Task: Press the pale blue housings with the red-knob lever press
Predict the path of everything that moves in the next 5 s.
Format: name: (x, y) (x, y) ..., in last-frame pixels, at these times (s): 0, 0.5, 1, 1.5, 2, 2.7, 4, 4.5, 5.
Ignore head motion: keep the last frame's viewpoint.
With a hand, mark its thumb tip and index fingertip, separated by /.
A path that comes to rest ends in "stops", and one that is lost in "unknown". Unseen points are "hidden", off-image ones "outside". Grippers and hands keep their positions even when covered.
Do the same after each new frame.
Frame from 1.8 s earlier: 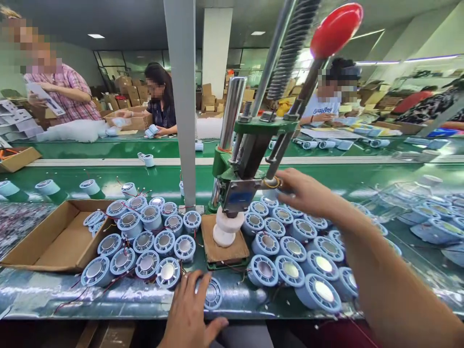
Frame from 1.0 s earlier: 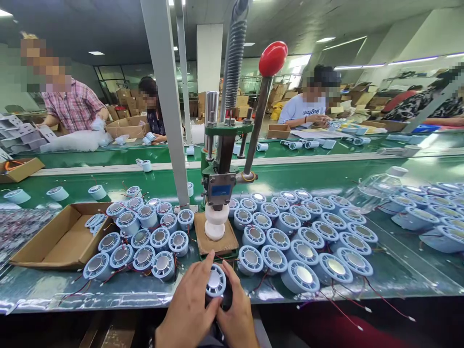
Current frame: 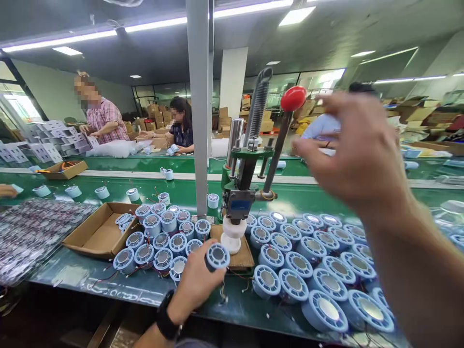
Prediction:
red-knob press lever: (293, 99) (286, 105) (288, 104) (290, 103) stops
pale blue housing: (217, 259) (231, 240) (232, 240) (231, 242) (233, 242) (206, 278) (459, 337) outside outside
left hand: (221, 271)/(222, 245) (239, 246)/(237, 225) (239, 251)/(229, 221) (218, 265)/(215, 240) (182, 302)/(193, 292) (180, 254)/(186, 237) (183, 246)/(190, 236) (197, 237)/(208, 225) (201, 246)/(207, 240)
right hand: (291, 137)/(310, 99) (291, 85)/(269, 102) unknown

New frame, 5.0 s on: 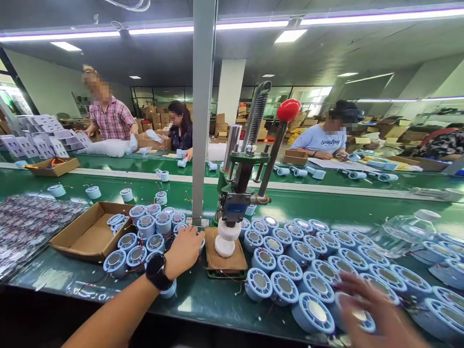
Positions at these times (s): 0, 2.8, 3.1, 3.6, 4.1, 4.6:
pale blue housing: hidden (199, 304) (217, 301) (227, 300) (225, 299) (209, 291)
pale blue slotted ring cover: hidden hidden (105, 209) (195, 284) (192, 277) (208, 287)
left hand: (195, 248)/(201, 241) (121, 214)/(118, 210) (116, 216)/(117, 219) (188, 299)/(197, 263) (190, 294)/(191, 261) (204, 301)/(203, 262)

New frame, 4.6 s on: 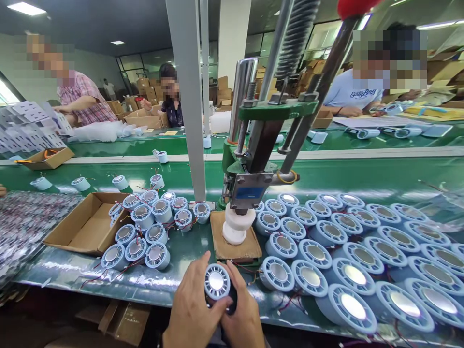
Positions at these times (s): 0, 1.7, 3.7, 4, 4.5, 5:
pale blue housing: (218, 287) (236, 227) (187, 237) stops
pale blue housing: hidden hidden (223, 313) (230, 294) (238, 297) (219, 298)
pale blue slotted ring cover: hidden hidden (92, 206) (197, 285) (201, 280) (215, 283)
left hand: (213, 294)/(208, 255) (254, 238)/(239, 215) (103, 207)/(108, 215) (186, 303)/(202, 270) (195, 295)/(206, 258) (209, 294)/(205, 252)

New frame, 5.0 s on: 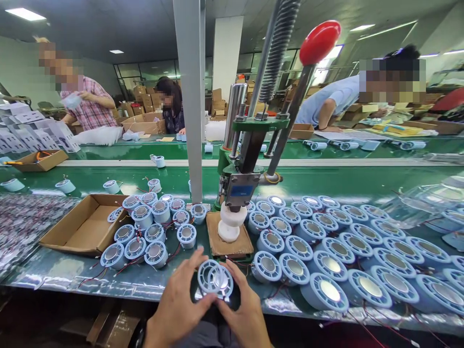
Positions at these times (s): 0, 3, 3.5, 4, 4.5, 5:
pale blue housing: (216, 290) (187, 252) stops
pale blue slotted ring cover: hidden hidden hidden (156, 254) (229, 276) (229, 278)
left hand: (206, 287)/(203, 249) (152, 250)/(166, 233) unknown

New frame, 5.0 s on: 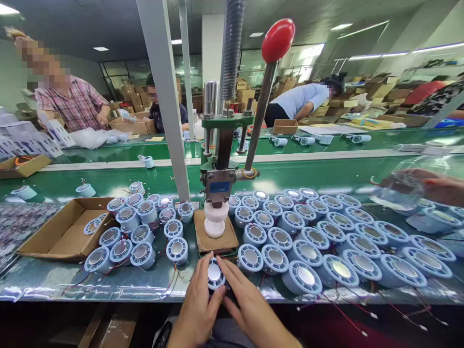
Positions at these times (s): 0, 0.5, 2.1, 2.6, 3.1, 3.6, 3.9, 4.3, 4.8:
red-knob press lever: (278, 40) (267, 48) (275, 46) stops
pale blue housing: (215, 276) (201, 222) (197, 272) (177, 255) stops
pale blue slotted ring cover: (215, 272) (201, 218) hidden hidden hidden hidden hidden hidden hidden
pale blue slotted ring cover: hidden hidden hidden (70, 236) (144, 255) (217, 273) stops
left hand: (219, 284)/(214, 255) (209, 226)/(203, 208) (202, 280)/(194, 252) (111, 229)/(117, 223) unknown
right hand: (230, 296)/(212, 261) (256, 24)/(243, 47) unknown

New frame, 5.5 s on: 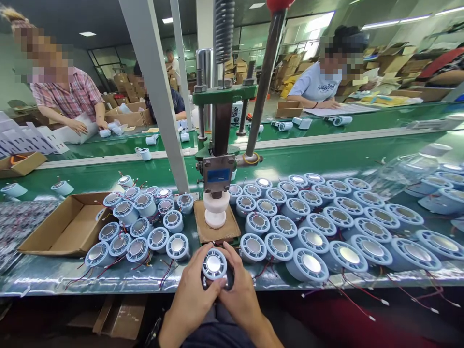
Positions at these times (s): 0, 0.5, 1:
left hand: (217, 281)/(212, 245) (217, 277)/(212, 247) (215, 270)/(209, 239)
right hand: (214, 275)/(224, 243) (219, 275)/(214, 244) (261, 186)/(248, 134)

